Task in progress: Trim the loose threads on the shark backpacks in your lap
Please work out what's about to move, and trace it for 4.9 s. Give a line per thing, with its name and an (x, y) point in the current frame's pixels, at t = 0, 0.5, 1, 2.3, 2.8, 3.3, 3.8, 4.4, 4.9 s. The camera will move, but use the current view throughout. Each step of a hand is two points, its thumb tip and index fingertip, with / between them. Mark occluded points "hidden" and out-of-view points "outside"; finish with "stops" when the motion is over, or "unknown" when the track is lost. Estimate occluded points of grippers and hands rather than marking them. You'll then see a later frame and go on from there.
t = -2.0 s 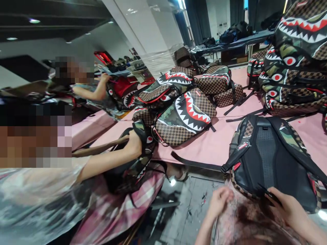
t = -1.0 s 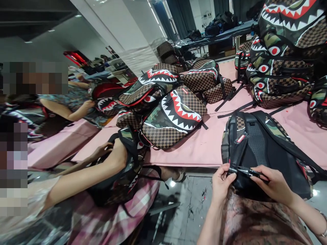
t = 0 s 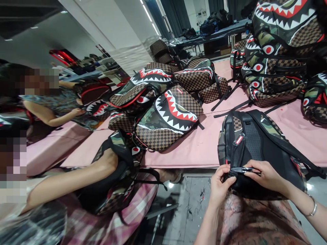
shark backpack with black padded back and straps: (258, 154) (254, 154) (261, 155) (259, 155) (260, 155) (262, 157) (257, 158) (264, 153) (270, 140)
black and red thread snips: (248, 170) (249, 161) (241, 153) (238, 166) (242, 161) (244, 136) (265, 158) (278, 181) (275, 174)
left hand: (235, 179)/(232, 173) (253, 157)/(249, 155) (254, 165)/(247, 157) (225, 169)/(226, 168) (225, 169)/(225, 166) (217, 198)/(214, 180) unknown
right hand: (246, 173)/(244, 172) (245, 163)/(245, 162) (237, 160)/(242, 161) (238, 167)/(236, 164) (237, 163)/(236, 160) (238, 141)/(244, 145) (261, 158)/(261, 156) (281, 185)/(275, 180) (281, 179)/(277, 176)

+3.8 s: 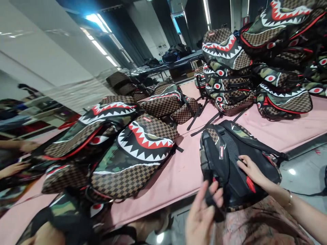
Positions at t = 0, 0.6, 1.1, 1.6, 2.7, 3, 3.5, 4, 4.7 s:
shark backpack with black padded back and straps: (238, 163) (240, 157) (242, 144) (256, 139) (241, 156) (242, 157) (242, 161) stops
black and red thread snips: (242, 162) (255, 179) (251, 174) hidden (259, 175) (260, 185) (239, 171) (218, 178) (221, 175)
right hand: (238, 163)/(239, 161) (258, 183)/(253, 179) (256, 177)/(254, 175) unknown

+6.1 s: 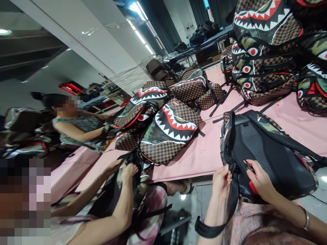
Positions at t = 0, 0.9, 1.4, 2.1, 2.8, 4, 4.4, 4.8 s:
shark backpack with black padded back and straps: (267, 155) (266, 157) (265, 155) (266, 156) (266, 155) (261, 157) (253, 160) (248, 160)
black and red thread snips: (249, 166) (245, 163) (254, 168) (245, 169) (260, 170) (308, 152) outside (276, 172)
left hand: (231, 166)/(230, 172) (241, 170)/(240, 168) (237, 168)/(237, 169) (237, 166)/(234, 170) (246, 172)/(243, 169) (230, 177)/(227, 174) (204, 161)/(203, 158) (264, 184)/(254, 161)
right hand: (246, 171)/(243, 164) (240, 160)/(240, 164) (252, 169)/(250, 163) (252, 171)/(246, 165) (256, 172)/(254, 168) (300, 154)/(298, 146) (313, 178)/(310, 171) (260, 183)/(268, 175)

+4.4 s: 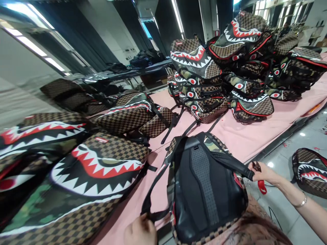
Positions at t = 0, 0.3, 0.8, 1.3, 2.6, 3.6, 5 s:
shark backpack with black padded back and straps: (207, 185) (200, 189) (200, 189) (201, 188) (202, 188) (198, 191) (199, 191)
black and red thread snips: (256, 167) (226, 189) (232, 188) (230, 191) (229, 198) (224, 185) (226, 188)
left hand: (150, 216)/(149, 211) (215, 211)/(205, 188) (221, 209)/(211, 190) (223, 208)/(214, 188) (191, 202)/(200, 207) (206, 189)/(205, 198) (210, 188)/(209, 198)
right hand: (250, 180)/(249, 173) (215, 210)/(221, 195) (236, 191)/(231, 186) (234, 193)/(231, 190) (224, 204)/(228, 204) (226, 186)/(223, 184) (227, 189)/(225, 189)

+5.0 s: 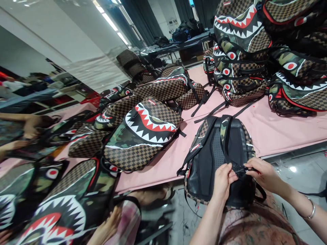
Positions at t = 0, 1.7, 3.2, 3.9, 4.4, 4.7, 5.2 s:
black and red thread snips: (247, 169) (248, 169) (259, 159) (254, 169) (252, 173) (257, 173) (253, 141)
left hand: (233, 163)/(229, 170) (201, 183)/(210, 179) (253, 183)/(252, 175) (243, 174)/(246, 176) (243, 175)/(246, 178) (240, 177)/(242, 178) (223, 174)/(221, 167)
right hand: (248, 171)/(246, 170) (236, 176)/(235, 174) (248, 164)/(253, 168) (259, 173)/(253, 166) (257, 176)/(251, 172) (260, 176)/(254, 177) (248, 140)/(245, 142)

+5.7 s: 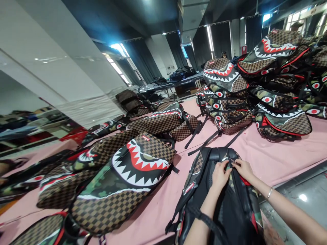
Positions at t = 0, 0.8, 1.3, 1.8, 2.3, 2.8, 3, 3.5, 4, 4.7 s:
black and red thread snips: (235, 163) (237, 166) (242, 162) (247, 160) (238, 169) (238, 170) (239, 168) (247, 166) (239, 173) (233, 165)
left hand: (230, 170)/(229, 161) (228, 165)/(230, 166) (247, 187)/(248, 188) (232, 170)/(231, 166) (228, 168)/(231, 170) (227, 168)/(230, 169) (227, 168)/(230, 169) (237, 181)/(231, 176) (224, 177)/(226, 176) (225, 178)/(226, 175)
right hand: (233, 163)/(233, 166) (239, 167)/(239, 167) (242, 163)/(241, 163) (244, 160)/(243, 161) (242, 169)/(241, 169) (241, 169)/(241, 170) (241, 167)/(240, 167) (244, 166)/(244, 166) (239, 174)/(238, 172) (232, 166)/(231, 166)

